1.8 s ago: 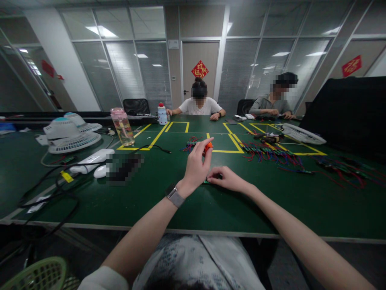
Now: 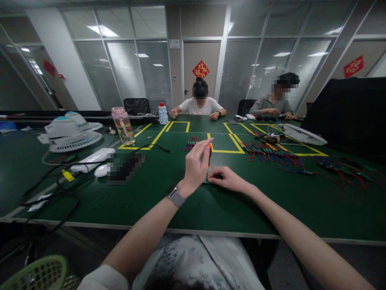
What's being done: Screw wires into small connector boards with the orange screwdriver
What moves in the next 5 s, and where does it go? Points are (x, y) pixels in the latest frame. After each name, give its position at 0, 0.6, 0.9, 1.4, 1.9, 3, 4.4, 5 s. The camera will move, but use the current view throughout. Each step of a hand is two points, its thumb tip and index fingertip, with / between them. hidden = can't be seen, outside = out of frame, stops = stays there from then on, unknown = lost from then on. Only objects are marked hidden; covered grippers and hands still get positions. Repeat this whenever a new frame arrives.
left hand: (209, 147)/(216, 142) (211, 150)/(220, 144) (216, 150)/(218, 146) (212, 149)/(219, 141) (211, 149)/(219, 139) (214, 149)/(217, 143) (216, 150)/(218, 145) (217, 151)/(218, 145)

